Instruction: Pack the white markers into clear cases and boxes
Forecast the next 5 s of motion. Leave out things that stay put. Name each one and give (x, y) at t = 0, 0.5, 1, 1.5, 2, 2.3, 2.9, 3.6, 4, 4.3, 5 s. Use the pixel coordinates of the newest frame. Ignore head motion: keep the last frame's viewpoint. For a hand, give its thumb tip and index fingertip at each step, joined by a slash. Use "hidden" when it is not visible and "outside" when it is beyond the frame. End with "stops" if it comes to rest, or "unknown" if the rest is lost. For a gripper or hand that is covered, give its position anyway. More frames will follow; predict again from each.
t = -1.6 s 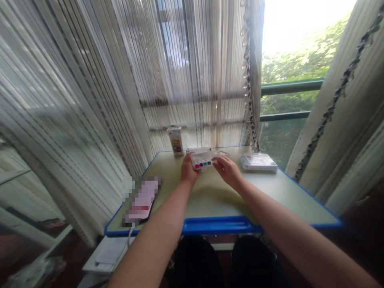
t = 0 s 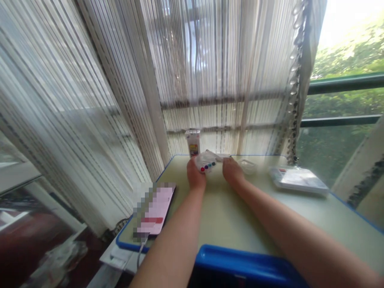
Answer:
clear plastic marker case: (206, 162) (212, 163) (218, 168) (225, 171) stops
white marker with orange end: (222, 157) (220, 144) (234, 168) (232, 166) (232, 167) (230, 167) (228, 168) stops
white marker with dark green end: (212, 163) (217, 163) (224, 171) (232, 174) (231, 173) (230, 172) (228, 173) hidden hidden hidden hidden
left hand: (202, 165)/(199, 158) (207, 166)/(204, 158) (211, 172)/(212, 159) (220, 173)/(220, 159) (220, 174)/(218, 160) (219, 172)/(216, 160) (218, 173)/(215, 160) (220, 173)/(216, 160) (220, 175)/(217, 161) stops
right hand: (226, 162)/(224, 162) (231, 152)/(229, 147) (241, 173)/(240, 167) (243, 176)/(233, 170) (239, 173)/(237, 171) (238, 175)/(235, 169) (236, 178)/(232, 171) (236, 176)/(231, 171) (234, 178)/(233, 175) (236, 176)/(231, 172) (235, 179)/(232, 175)

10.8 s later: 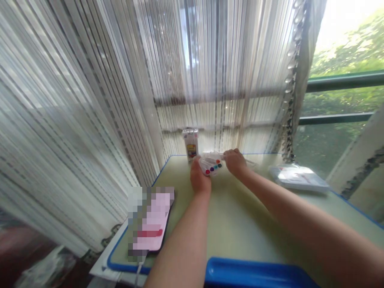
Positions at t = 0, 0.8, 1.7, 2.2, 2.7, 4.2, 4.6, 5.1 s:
clear plastic marker case: (211, 164) (226, 172) (221, 171) (223, 172) (223, 173) (228, 174) (228, 174) (222, 172)
white marker with orange end: (214, 160) (232, 170) (227, 168) (227, 169) (228, 170) hidden hidden (229, 170)
white marker with blue end: (227, 154) (269, 164) (272, 169) (264, 180) (252, 182) (238, 176) (235, 175) (224, 170)
white marker with dark green end: (218, 164) (233, 175) (231, 173) (231, 175) (232, 178) hidden hidden (231, 175)
left hand: (205, 168)/(203, 158) (219, 175)/(220, 160) (217, 175)/(216, 160) (218, 176)/(217, 162) (218, 176)/(218, 162) (224, 176)/(222, 163) (223, 177)/(222, 163) (218, 177)/(217, 163)
right hand: (226, 157)/(225, 157) (260, 171)/(258, 169) (262, 173)/(253, 166) (255, 182)/(247, 171) (246, 185)/(242, 177) (238, 186)/(234, 175) (239, 183)/(234, 176) (248, 178)/(244, 174)

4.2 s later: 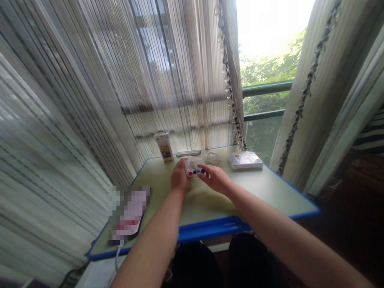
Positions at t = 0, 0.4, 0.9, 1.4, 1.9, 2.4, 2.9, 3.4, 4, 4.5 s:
clear plastic marker case: (194, 167) (194, 168) (190, 167) (193, 169) (194, 167) (192, 167) (184, 165) (180, 164) stops
white marker with orange end: hidden hidden (195, 164) (195, 164) (196, 164) (197, 165) (188, 161) (181, 160) stops
white marker with blue end: (199, 167) (197, 167) (191, 165) (195, 167) (196, 166) (193, 165) (184, 162) (178, 161) stops
white marker with dark green end: hidden hidden (197, 168) (197, 168) (198, 168) (199, 169) (191, 165) (186, 163) stops
left hand: (191, 169)/(188, 159) (191, 170)/(189, 159) (187, 172)/(185, 160) (189, 172)/(189, 160) (192, 171)/(191, 159) (189, 170)/(186, 160) (180, 169)/(178, 158) (177, 166)/(174, 158) stops
right hand: (198, 174)/(196, 167) (200, 172)/(197, 168) (207, 167)/(205, 165) (199, 171)/(196, 169) (200, 168)/(199, 170) (203, 168)/(202, 166) (205, 166)/(203, 163) (196, 157)/(193, 153) (194, 158)/(194, 156) (192, 153)/(193, 155)

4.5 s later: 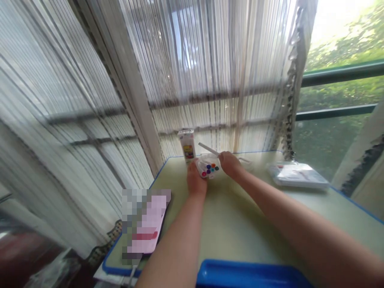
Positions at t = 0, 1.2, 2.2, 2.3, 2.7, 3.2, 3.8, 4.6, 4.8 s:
clear plastic marker case: (208, 167) (214, 171) (221, 170) (221, 170) (221, 171) (222, 172) (209, 168) (204, 167) (204, 166)
white marker with bright green end: (211, 150) (228, 176) (223, 173) (223, 174) (223, 174) (223, 176) (205, 167) (199, 167) (199, 167)
left hand: (203, 171)/(201, 161) (209, 173)/(208, 162) (220, 177)/(219, 163) (220, 176)/(218, 163) (222, 175)/(219, 163) (222, 176)/(220, 163) (205, 172)/(203, 161) (199, 170)/(196, 161) (200, 170)/(197, 161)
right hand: (220, 156)/(220, 158) (233, 181)/(230, 178) (224, 182)/(224, 177) (223, 182)/(224, 177) (226, 181)/(224, 177) (227, 182)/(224, 176) (239, 169)/(234, 164) (218, 156)/(216, 155) (214, 158)/(213, 158)

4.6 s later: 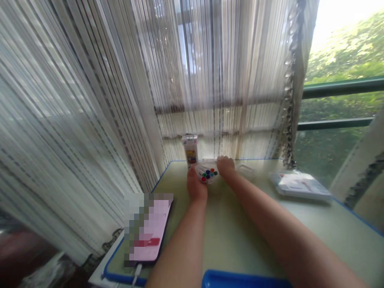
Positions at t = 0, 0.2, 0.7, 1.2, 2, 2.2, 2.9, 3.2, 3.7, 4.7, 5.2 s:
clear plastic marker case: (207, 172) (207, 171) (207, 171) (208, 171) (215, 176) (215, 177) (215, 177) (215, 177) (218, 177) (230, 180) (233, 180)
white marker with orange end: (209, 169) (210, 168) (209, 169) (210, 168) (218, 173) (219, 174) (220, 174) hidden hidden hidden hidden
white marker with blue end: (205, 170) (205, 170) (205, 170) (206, 169) (214, 174) (214, 175) (216, 175) (217, 176) hidden hidden hidden
white marker with bright green end: (202, 172) (202, 172) (202, 173) (203, 172) (210, 175) (211, 176) (212, 176) hidden hidden hidden hidden
white marker with black end: hidden hidden hidden (219, 154) (255, 179) (249, 183) (254, 177) (245, 179) (233, 189) (229, 185) (230, 183)
white marker with dark green end: (214, 172) (214, 172) (214, 173) (215, 173) (223, 178) (224, 179) (225, 180) hidden hidden hidden hidden
left hand: (202, 175)/(200, 166) (203, 175)/(201, 165) (202, 175)/(200, 165) (203, 174)/(202, 165) (210, 179)/(209, 166) (210, 179)/(209, 167) (211, 178)/(210, 167) (213, 179)/(212, 168) (216, 181)/(216, 168) (223, 183)/(225, 170) (225, 182)/(227, 170)
right hand: (220, 162)/(218, 160) (216, 164)/(216, 163) (219, 164)/(217, 164) (215, 160)/(214, 158) (276, 176)/(248, 175) (271, 189)/(244, 178) (275, 177)/(247, 174) (259, 190)/(240, 176) (242, 198)/(228, 182) (228, 193)/(225, 182) (231, 187)/(225, 182)

